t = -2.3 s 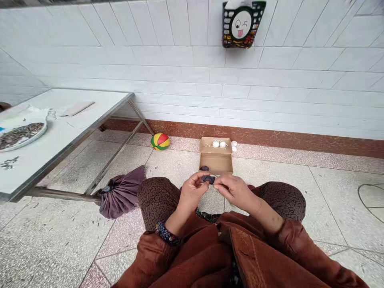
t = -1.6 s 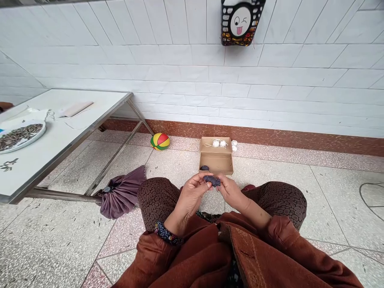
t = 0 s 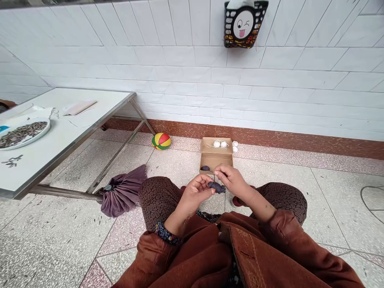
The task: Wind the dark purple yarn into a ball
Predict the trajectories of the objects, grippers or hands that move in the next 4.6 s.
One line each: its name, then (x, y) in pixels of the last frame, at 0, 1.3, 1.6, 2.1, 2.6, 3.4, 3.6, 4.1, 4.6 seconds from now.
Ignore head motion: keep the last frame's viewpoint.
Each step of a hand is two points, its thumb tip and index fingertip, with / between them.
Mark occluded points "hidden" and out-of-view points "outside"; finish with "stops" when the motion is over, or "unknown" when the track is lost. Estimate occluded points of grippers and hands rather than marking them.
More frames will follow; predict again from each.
small dark purple yarn ball: (217, 187) (205, 173) (213, 181) (205, 174) (209, 177) (215, 182) (210, 178) (205, 177) (212, 182)
left hand: (216, 190)/(212, 184) (207, 176)/(202, 166) (213, 183)/(209, 166) (207, 178)/(203, 167) (210, 182)/(209, 170) (215, 188)/(214, 172) (212, 184)/(210, 175) (210, 182)/(204, 175) (215, 188)/(209, 182)
right hand: (215, 172)/(215, 177) (208, 184)/(206, 187) (212, 166)/(211, 171) (209, 187)/(209, 190) (212, 179)/(209, 182) (215, 173)/(214, 176) (213, 183)/(212, 187) (211, 190)/(211, 192) (214, 180)/(215, 185)

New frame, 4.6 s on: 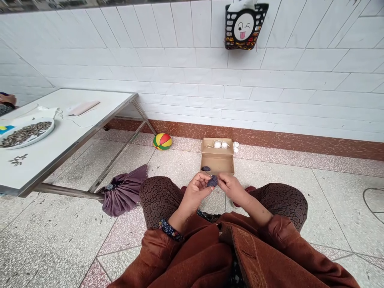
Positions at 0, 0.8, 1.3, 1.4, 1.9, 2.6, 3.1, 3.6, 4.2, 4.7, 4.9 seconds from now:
small dark purple yarn ball: (212, 182) (213, 183) (210, 181) (214, 186) (206, 176) (207, 176) (219, 190) (208, 180) (207, 179) (214, 186) (215, 186)
left hand: (215, 188)/(210, 182) (214, 189)/(209, 183) (212, 187)/(208, 181) (214, 191)/(212, 185) (208, 181)/(203, 177) (209, 183)/(204, 178) (217, 196)/(216, 191) (209, 186)/(205, 181) (208, 183)/(203, 178) (213, 191)/(211, 186) (214, 192)/(210, 187)
right hand: (214, 180)/(215, 185) (215, 181)/(216, 186) (212, 187)/(210, 189) (213, 178)/(212, 180) (212, 193)/(210, 197) (211, 189)/(212, 194) (217, 175)/(216, 179) (211, 194)/(210, 197) (210, 191)/(210, 194) (216, 176)/(213, 179) (215, 177)/(213, 182)

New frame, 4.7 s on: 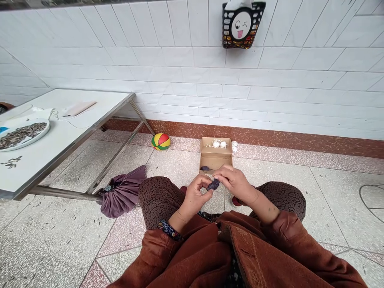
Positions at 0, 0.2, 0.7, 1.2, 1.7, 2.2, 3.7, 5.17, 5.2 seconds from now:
small dark purple yarn ball: (214, 185) (214, 185) (208, 181) (204, 177) (213, 185) (203, 176) (205, 179) (207, 182) (209, 184)
left hand: (212, 190)/(210, 185) (213, 192)/(210, 186) (208, 187)/(205, 181) (206, 182)/(201, 177) (212, 192)/(208, 185) (205, 182)/(199, 174) (206, 185)/(201, 172) (206, 189)/(206, 174) (207, 190)/(207, 174)
right hand: (215, 175)/(212, 178) (214, 177)/(212, 181) (211, 190)/(209, 192) (211, 190)/(209, 193) (213, 173)/(212, 177) (207, 197)/(207, 199) (208, 193)/(208, 196) (211, 184)/(208, 187) (211, 181)/(209, 184)

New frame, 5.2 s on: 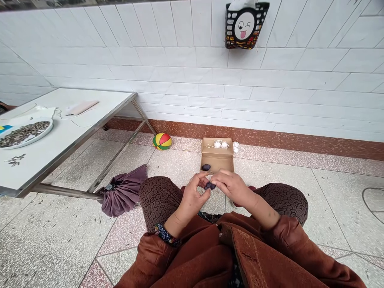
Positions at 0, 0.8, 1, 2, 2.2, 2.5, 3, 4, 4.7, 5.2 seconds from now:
small dark purple yarn ball: (210, 185) (206, 182) (211, 187) (204, 179) (209, 182) (212, 186) (204, 177) (204, 169) (204, 143) (200, 124)
left hand: (208, 190)/(208, 175) (206, 188)/(210, 179) (215, 191)/(219, 181) (208, 183)/(204, 178) (213, 187)/(210, 181) (212, 191)/(210, 175) (207, 181)/(202, 175) (208, 176)/(203, 170) (207, 146)/(203, 143) (202, 125)/(199, 121)
right hand: (213, 182)/(210, 185) (212, 192)/(210, 194) (214, 183)/(211, 186) (211, 197)/(212, 199) (212, 190)/(210, 193) (216, 176)/(213, 180) (207, 198)/(208, 201) (208, 177)/(206, 179) (208, 148)/(206, 152) (206, 135)/(207, 140)

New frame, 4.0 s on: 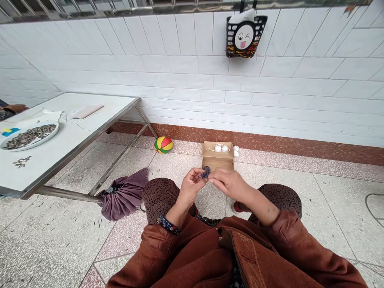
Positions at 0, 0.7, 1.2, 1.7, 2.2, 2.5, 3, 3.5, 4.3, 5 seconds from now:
small dark purple yarn ball: (205, 173) (206, 147) (202, 128) (214, 132) (211, 127) (217, 131) (220, 134) (214, 131) (209, 130) (213, 133)
left hand: (209, 180)/(204, 173) (209, 150)/(204, 147) (204, 129)/(201, 126) (214, 134)/(212, 132) (211, 126)/(208, 127) (217, 133)/(214, 132) (219, 133)/(220, 129) (216, 134)/(214, 130) (212, 132)/(208, 129) (214, 133)/(214, 129)
right hand: (209, 180)/(207, 182) (209, 152)/(208, 155) (208, 139)/(208, 144) (214, 128)/(212, 130) (213, 137)/(211, 140) (218, 127)/(216, 131) (220, 137)/(218, 138) (217, 134)/(217, 139) (209, 144)/(211, 148) (215, 140)/(214, 144)

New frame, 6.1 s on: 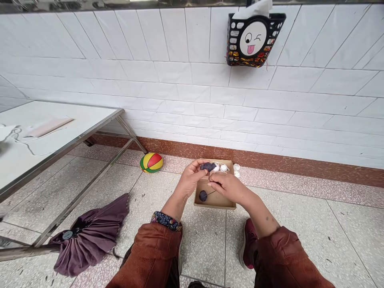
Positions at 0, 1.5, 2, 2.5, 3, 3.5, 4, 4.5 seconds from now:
small dark purple yarn ball: (208, 166) (219, 177) (208, 168) (217, 175) (211, 173) stops
left hand: (210, 171)/(208, 163) (219, 184)/(220, 167) (211, 173)/(206, 166) (218, 183)/(215, 173) (214, 180)/(210, 172) (213, 177)/(209, 168) (212, 180)/(210, 172) (213, 178)/(211, 168)
right hand: (208, 182)/(210, 187) (220, 169)/(220, 175) (211, 183)/(214, 188) (220, 168)/(220, 174) (214, 178)/(215, 183) (216, 172)/(217, 178) (214, 177)/(214, 182) (214, 177)/(215, 181)

